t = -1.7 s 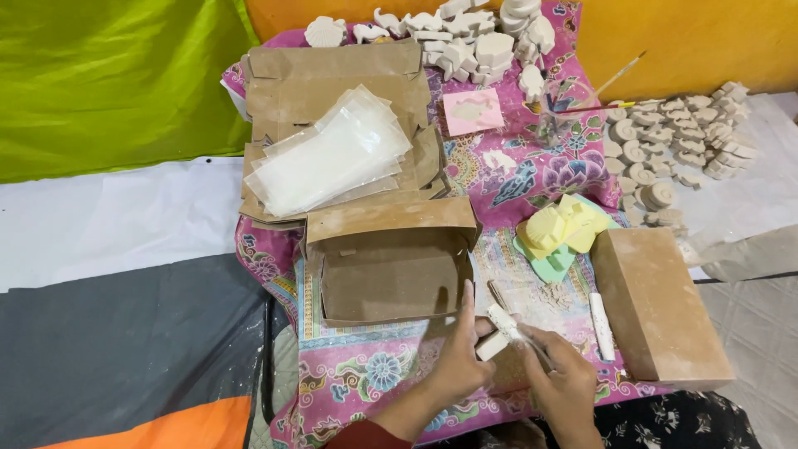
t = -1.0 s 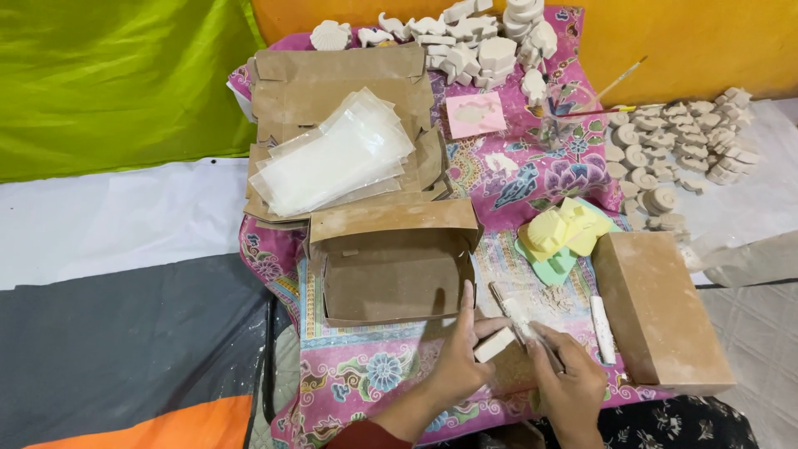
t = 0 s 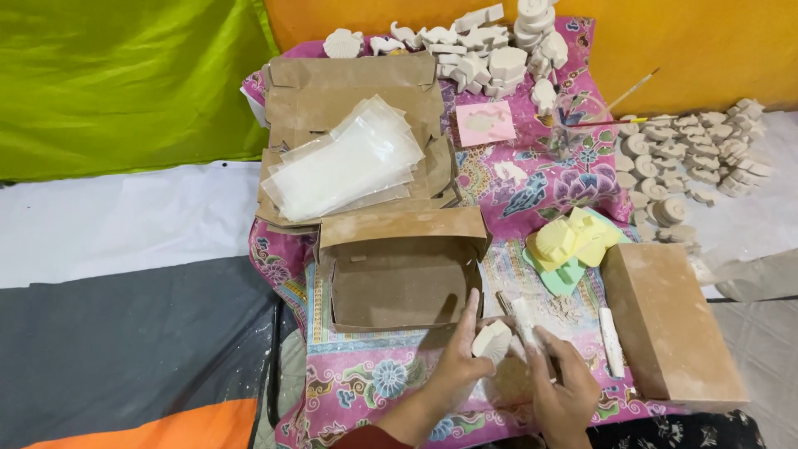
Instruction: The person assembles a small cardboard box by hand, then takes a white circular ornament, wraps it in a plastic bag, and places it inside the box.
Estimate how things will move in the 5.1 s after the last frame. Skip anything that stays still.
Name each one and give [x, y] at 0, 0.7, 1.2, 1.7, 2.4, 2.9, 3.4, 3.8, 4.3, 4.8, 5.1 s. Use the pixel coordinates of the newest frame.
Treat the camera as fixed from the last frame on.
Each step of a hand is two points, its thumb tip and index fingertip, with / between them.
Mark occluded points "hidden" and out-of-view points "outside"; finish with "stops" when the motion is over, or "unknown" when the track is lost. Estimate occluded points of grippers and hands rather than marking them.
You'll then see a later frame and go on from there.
white stick-shaped sanding tool: [529, 331] [516, 338] [500, 348] [520, 339] [510, 337] [513, 333] [507, 339] [505, 341] [500, 345] [522, 322] [507, 329]
left hand: [491, 367]/[475, 287] [474, 316]/[502, 299] [470, 313]/[499, 296] [467, 312]/[502, 297] [469, 312]/[504, 299] [469, 310]/[503, 297] [449, 308]/[502, 297] [442, 308]/[500, 303] [445, 307]/[504, 305] [495, 361]/[513, 305] [504, 366]/[504, 294]
right hand: [529, 352]/[541, 330] [518, 365]/[531, 339] [499, 364]/[509, 348] [521, 352]/[531, 341] [511, 347]/[522, 340] [512, 344]/[525, 337] [508, 357]/[518, 344] [508, 363]/[516, 351] [491, 368]/[497, 354] [532, 345]/[532, 321] [518, 352]/[518, 331]

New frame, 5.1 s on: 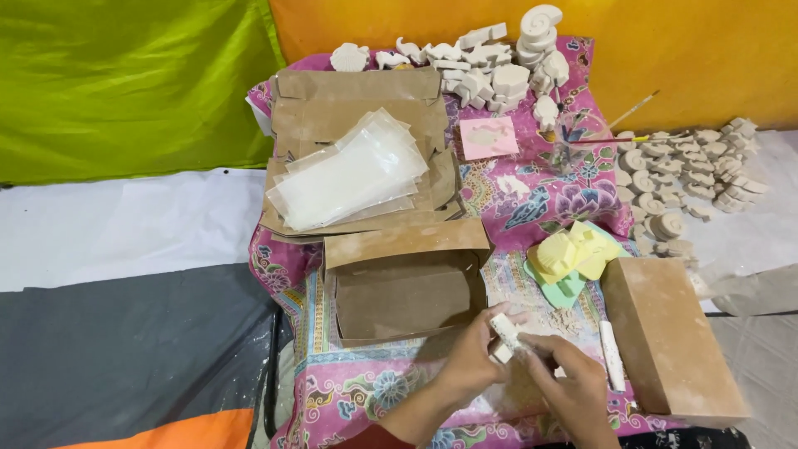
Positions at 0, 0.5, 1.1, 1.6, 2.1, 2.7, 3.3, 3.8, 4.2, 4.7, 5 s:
white shell-shaped plaster ornament: [504, 349] [505, 346] [481, 365] [429, 330] [482, 357] [497, 326] [500, 329] [498, 334] stops
white stick-shaped sanding tool: [512, 338] [526, 335] [515, 352] [520, 346] [537, 328] [529, 325] [527, 320] [517, 326] [521, 324] [536, 319] [526, 326]
brown cardboard box with hinged lid: [408, 283] [408, 283] [414, 299] [393, 278] stops
left hand: [510, 374]/[509, 302] [501, 377]/[506, 310] [469, 392]/[481, 326] [428, 358]/[433, 304] [484, 378]/[485, 356] [505, 340]/[508, 313] [501, 342]/[506, 313] [489, 344]/[503, 323] [490, 342]/[511, 324] [495, 346]/[513, 326] [495, 349]/[510, 325]
right hand: [524, 361]/[524, 339] [534, 358]/[538, 338] [526, 370]/[525, 349] [533, 364]/[530, 345] [539, 355]/[544, 324] [535, 342]/[537, 324] [531, 334]/[539, 322] [521, 341]/[527, 327] [528, 336]/[533, 326] [543, 329]/[546, 320] [538, 329]/[535, 321]

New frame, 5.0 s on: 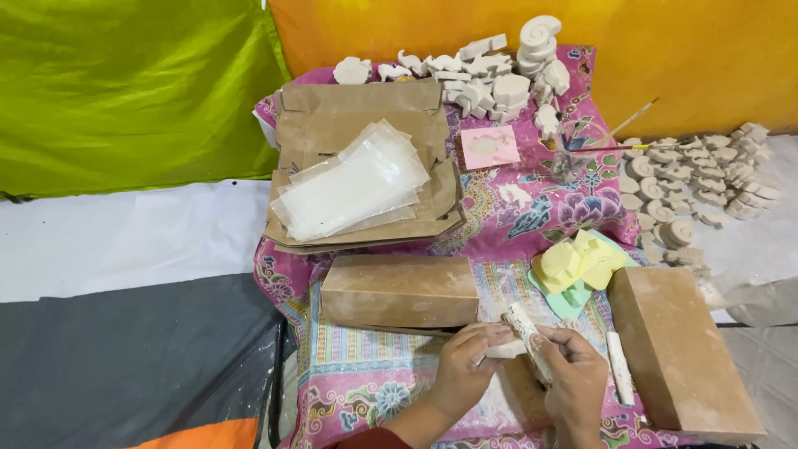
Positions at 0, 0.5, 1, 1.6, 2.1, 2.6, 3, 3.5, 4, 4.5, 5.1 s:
white shell-shaped plaster ornament: [505, 348] [504, 345] [499, 345] [497, 347] [503, 347] [495, 340] [492, 342] [492, 339] [497, 343] [496, 344] [487, 337]
white stick-shaped sanding tool: [529, 337] [540, 336] [521, 341] [513, 342] [525, 338] [524, 338] [513, 337] [515, 331] [524, 334] [520, 331] [516, 345]
left hand: [497, 360]/[512, 336] [512, 357]/[510, 333] [505, 356]/[496, 341] [502, 354]/[493, 342] [500, 360]/[494, 340] [501, 352]/[484, 332] [501, 355]/[499, 333] [496, 354]/[485, 331] [504, 355]/[495, 334] [505, 356]/[496, 333] [492, 351]/[486, 327]
right hand: [541, 340]/[537, 332] [550, 344]/[553, 334] [527, 351]/[527, 336] [518, 359]/[522, 344] [537, 344]/[535, 334] [531, 336]/[527, 333] [517, 356]/[527, 335] [523, 340]/[522, 326] [530, 345]/[536, 328] [522, 342]/[529, 329] [525, 363]/[529, 345]

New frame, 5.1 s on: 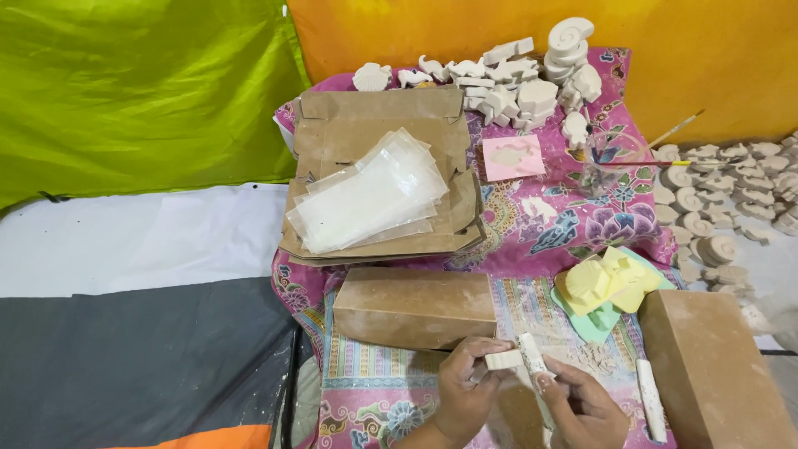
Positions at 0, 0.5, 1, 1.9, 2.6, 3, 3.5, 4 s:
white stick-shaped sanding tool: [535, 367] [534, 365] [538, 368] [529, 366] [539, 357] [558, 385] [523, 360] [524, 353]
right hand: [544, 387]/[548, 368] [540, 385]/[547, 366] [543, 389]/[553, 369] [536, 385]/[542, 367] [541, 375]/[552, 357] [569, 409]/[578, 395] [527, 375]/[539, 359] [528, 368]/[542, 351]

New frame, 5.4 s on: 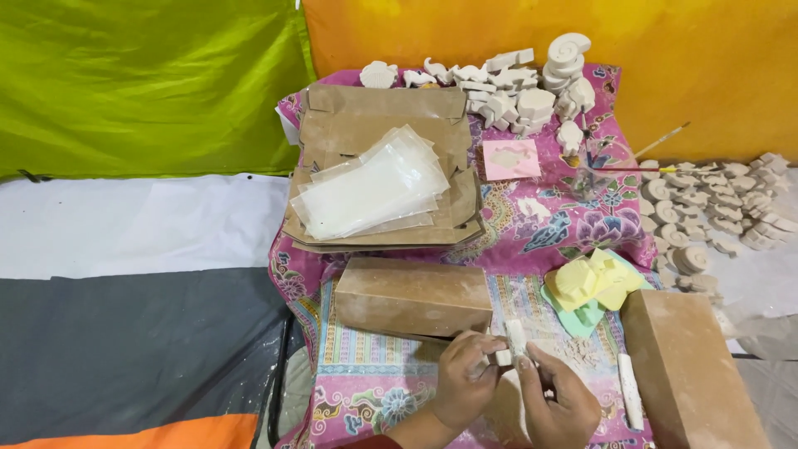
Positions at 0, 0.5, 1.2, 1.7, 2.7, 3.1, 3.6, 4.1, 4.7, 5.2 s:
white shell-shaped plaster ornament: [503, 358] [505, 361] [503, 343] [494, 358] [485, 357] [497, 354] [496, 347] [491, 348] [499, 353] [498, 357]
white stick-shaped sanding tool: [519, 350] [520, 349] [524, 373] [520, 366] [505, 355] [528, 348] [539, 350] [527, 352] [529, 345] [523, 354]
left hand: [502, 360]/[506, 345] [510, 367]/[510, 350] [500, 358]/[502, 332] [501, 368]/[500, 345] [491, 358]/[495, 348] [499, 363]/[501, 342] [502, 363]/[495, 333] [500, 362]/[493, 335] [499, 367]/[498, 342] [501, 368]/[497, 344]
right hand: [524, 363]/[535, 351] [524, 362]/[536, 349] [533, 399]/[537, 381] [524, 388]/[531, 374] [509, 374]/[518, 359] [531, 367]/[544, 355] [542, 372]/[554, 343] [530, 369]/[540, 345] [530, 364]/[541, 343] [528, 373]/[537, 352]

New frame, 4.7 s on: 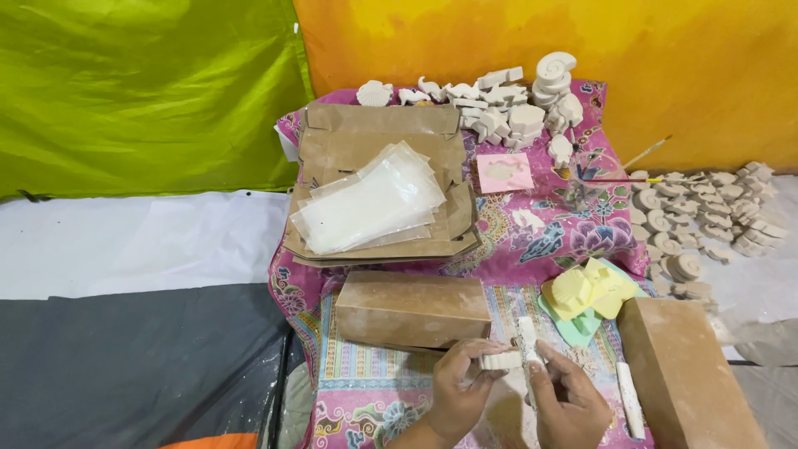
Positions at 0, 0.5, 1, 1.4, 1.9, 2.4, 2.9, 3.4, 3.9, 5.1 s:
white shell-shaped plaster ornament: [501, 360] [500, 364] [498, 367] [500, 368] [504, 372] [497, 356] [498, 360] [498, 362] [486, 352] [497, 361]
white stick-shaped sanding tool: [530, 353] [524, 362] [535, 367] [530, 362] [530, 358] [542, 368] [532, 368] [530, 358] [532, 373] [522, 358]
left hand: [502, 375]/[500, 350] [504, 375]/[499, 351] [508, 381]/[490, 357] [506, 382]/[487, 362] [505, 386]/[493, 365] [502, 371]/[482, 351] [504, 376]/[480, 355] [505, 378]/[481, 357] [491, 369]/[474, 341] [508, 375]/[505, 350]
right hand: [532, 372]/[542, 351] [530, 381]/[538, 359] [543, 392]/[550, 366] [536, 386]/[542, 359] [535, 379]/[543, 355] [551, 393]/[557, 369] [545, 390]/[546, 363] [539, 378]/[544, 356] [540, 397]/[543, 372] [530, 378]/[534, 354]

